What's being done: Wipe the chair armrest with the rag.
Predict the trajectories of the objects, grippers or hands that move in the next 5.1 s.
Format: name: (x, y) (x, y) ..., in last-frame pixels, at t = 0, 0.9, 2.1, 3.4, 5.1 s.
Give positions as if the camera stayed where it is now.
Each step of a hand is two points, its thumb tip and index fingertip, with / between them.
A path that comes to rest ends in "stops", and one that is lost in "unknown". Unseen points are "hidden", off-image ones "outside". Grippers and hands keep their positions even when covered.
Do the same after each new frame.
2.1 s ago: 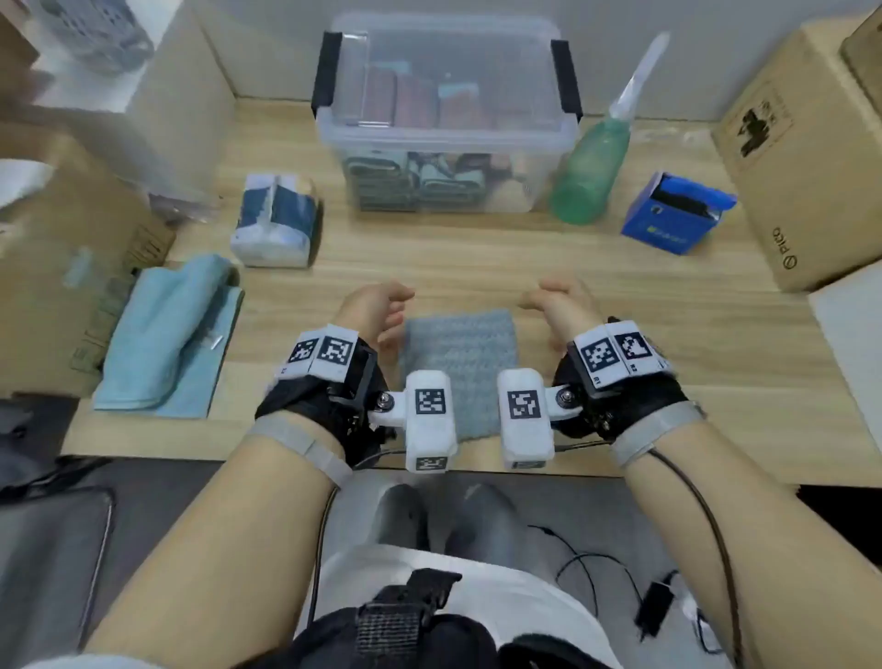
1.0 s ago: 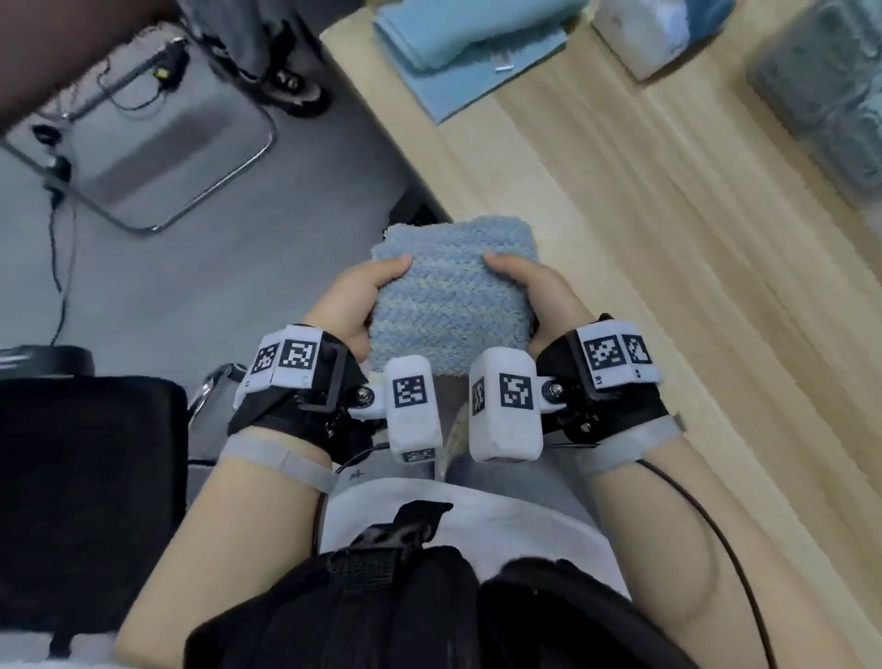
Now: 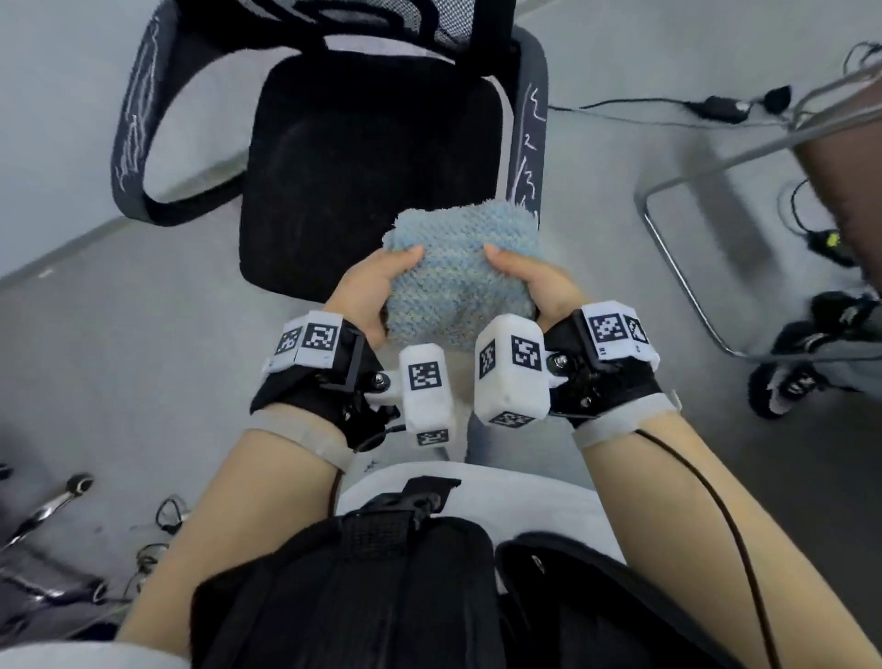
light blue fluffy rag: (459, 272) (598, 212) (516, 205) (501, 203) (530, 167)
black mesh-back office chair: (369, 168) (362, 183) (373, 203) (377, 211) (384, 200)
left hand: (425, 252)/(432, 250) (493, 232)/(495, 267) (452, 282)/(472, 301) (443, 311)/(466, 310) (460, 296)/(479, 306)
right hand: (467, 244)/(467, 261) (591, 204)/(588, 219) (501, 231)/(499, 221) (486, 233)/(484, 227) (533, 205)/(521, 168)

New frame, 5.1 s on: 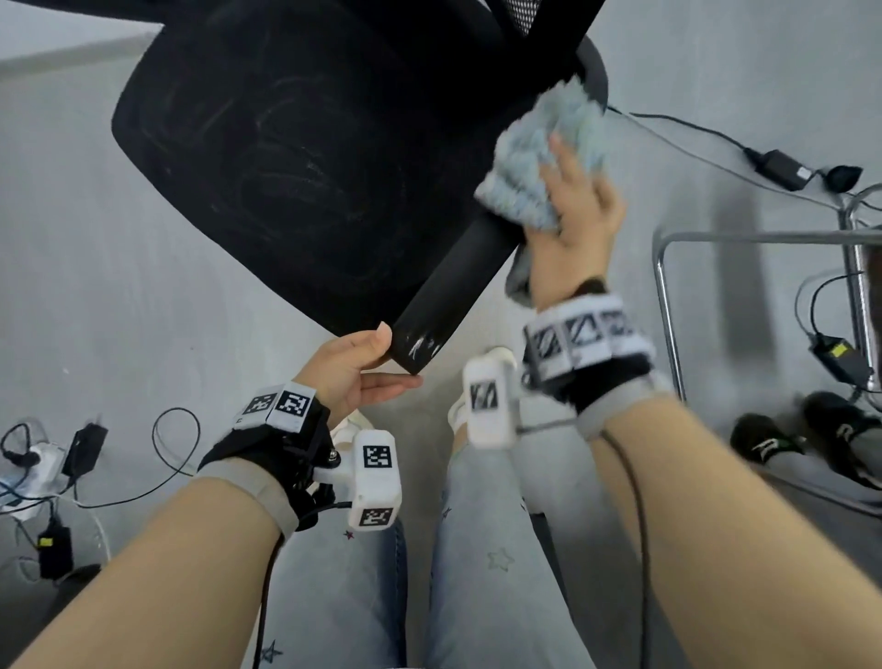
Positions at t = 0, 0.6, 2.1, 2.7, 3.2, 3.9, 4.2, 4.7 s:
light blue fluffy rag: (543, 163) (486, 258) (521, 236) (393, 205) (30, 143) (3, 108) outside outside
black mesh-back office chair: (331, 145) (328, 137) (354, 132) (282, 88) (73, 12) (151, 26) (106, 12) (71, 18)
left hand: (391, 320)/(416, 339) (417, 307)/(439, 325) (438, 255)/(491, 278) (293, 190)/(345, 201) outside outside outside outside
right hand: (532, 221)/(531, 160) (495, 307)/(460, 269) (530, 284)/(493, 249) (386, 202)/(388, 157) (7, 128)/(23, 100) outside/(16, 77) outside/(0, 69) outside

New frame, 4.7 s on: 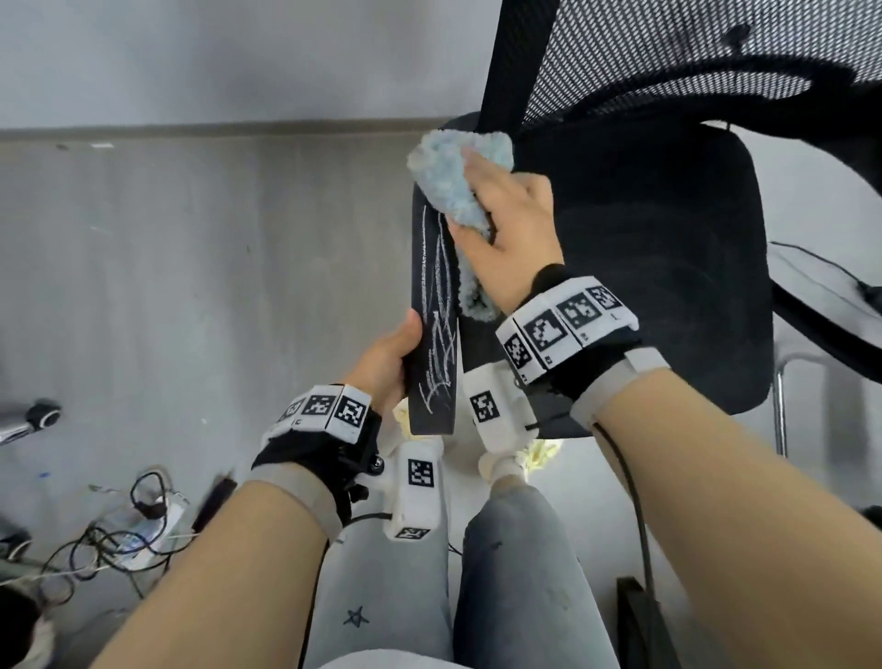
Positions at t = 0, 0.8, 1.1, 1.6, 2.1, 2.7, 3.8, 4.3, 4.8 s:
light blue fluffy rag: (462, 186) (426, 216) (428, 154) (428, 166) (447, 186) (437, 190) (407, 251) (402, 282) (465, 337)
black mesh-back office chair: (620, 262) (597, 258) (603, 255) (601, 261) (611, 266) (609, 262) (605, 267) stops
left hand: (417, 313)/(451, 326) (417, 312)/(446, 322) (420, 310)/(445, 328) (417, 296)/(446, 315) (404, 307)/(437, 323) (381, 318)/(400, 321) (392, 353)/(367, 322) (327, 315)/(395, 321) (335, 304)/(395, 312)
right hand: (455, 219)/(462, 161) (442, 259)/(417, 208) (443, 182)/(426, 123) (442, 198)/(418, 141) (463, 221)/(444, 160) (449, 226)/(437, 168) (427, 280)/(389, 254) (413, 306)/(372, 297) (463, 377)/(443, 371)

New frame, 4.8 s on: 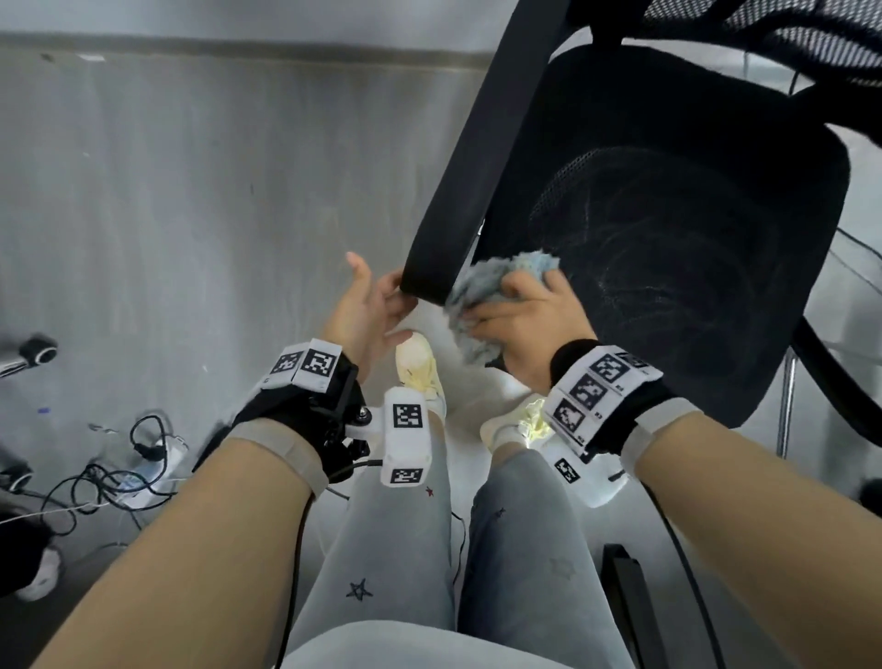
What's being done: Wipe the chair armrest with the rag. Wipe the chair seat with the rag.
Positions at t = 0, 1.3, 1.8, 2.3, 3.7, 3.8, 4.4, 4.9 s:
light blue fluffy rag: (493, 297) (493, 118) (642, 299) (650, 265) (706, 224) (658, 233) (545, 298) (535, 281)
black mesh-back office chair: (661, 228) (686, 208) (707, 244) (681, 239) (659, 242) (665, 236) stops
left hand: (354, 249)/(416, 264) (434, 222)/(457, 228) (426, 267)/(353, 283) (559, 282)/(491, 270) (512, 330)/(480, 241) (511, 326)/(480, 238) (502, 323)/(478, 249) (498, 330)/(478, 282)
right hand: (488, 340)/(467, 332) (496, 151)/(497, 62) (664, 299)/(666, 264) (659, 336)/(639, 292) (667, 246)/(703, 195) (614, 258)/(657, 202) (534, 335)/(510, 285) (521, 314)/(503, 260)

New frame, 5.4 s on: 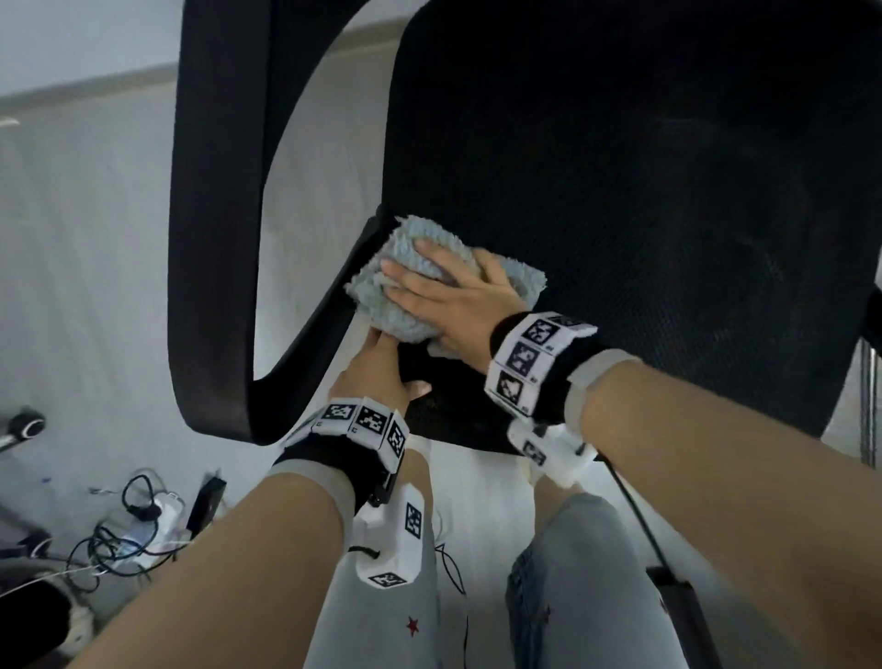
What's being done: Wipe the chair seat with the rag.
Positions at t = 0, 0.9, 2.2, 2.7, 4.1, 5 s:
light blue fluffy rag: (434, 281) (471, 226) (799, 151) (756, 198) (792, 285) (721, 361)
left hand: (421, 381)/(397, 307) (483, 353)/(380, 277) (530, 355)/(464, 252) (529, 354)/(461, 250) (585, 379)/(583, 272) (498, 409)/(446, 327)
right hand: (428, 333)/(381, 269) (456, 270)/(437, 184) (724, 183)/(796, 97) (687, 233)/(744, 154) (747, 316)/(789, 242) (671, 388)/(727, 322)

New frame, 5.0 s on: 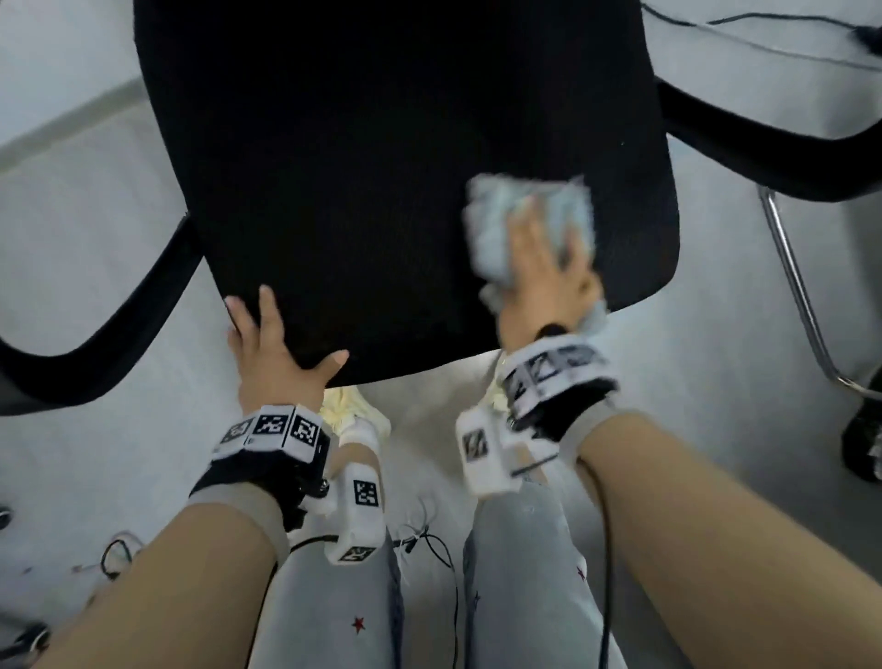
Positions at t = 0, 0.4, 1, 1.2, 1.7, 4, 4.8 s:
light blue fluffy rag: (532, 241) (634, 175) (555, 218) (344, 319) (355, 280) (473, 103) (566, 211)
black mesh-back office chair: (413, 145) (424, 141) (456, 129) (461, 127) (457, 129) (440, 99) (453, 104)
left hand: (345, 351)/(264, 283) (337, 343)/(243, 295) (300, 331)/(281, 267) (297, 326)/(286, 264) (306, 338)/(312, 295) (315, 334)/(293, 336) (318, 353)/(312, 351)
right hand: (503, 285)/(519, 201) (606, 223)/(638, 144) (527, 265)/(548, 185) (357, 352)/(302, 295) (364, 315)/(330, 244) (468, 165)/(452, 73) (538, 266)/(555, 184)

